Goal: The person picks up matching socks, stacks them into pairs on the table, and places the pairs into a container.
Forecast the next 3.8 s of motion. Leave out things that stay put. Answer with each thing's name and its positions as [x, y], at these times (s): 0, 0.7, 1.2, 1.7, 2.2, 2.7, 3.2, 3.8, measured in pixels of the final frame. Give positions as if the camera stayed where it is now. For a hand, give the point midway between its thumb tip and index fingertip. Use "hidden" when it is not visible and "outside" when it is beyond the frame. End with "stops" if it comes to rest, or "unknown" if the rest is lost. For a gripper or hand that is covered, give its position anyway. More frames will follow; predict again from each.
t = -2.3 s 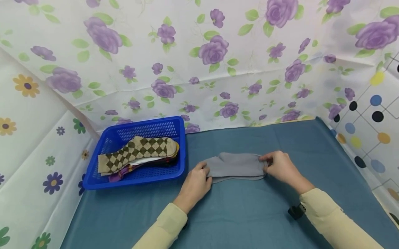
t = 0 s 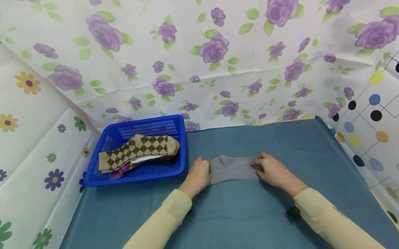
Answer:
pair of grey socks: [233, 169] [235, 171] [207, 149] [153, 138] [137, 142] [140, 146] [140, 145] hidden
left hand: [209, 173] [207, 172] [179, 154] [126, 140] [112, 145] [118, 149] [119, 150] unknown
right hand: [249, 167] [250, 169] [227, 151] [178, 138] [158, 139] [159, 145] [158, 143] unknown

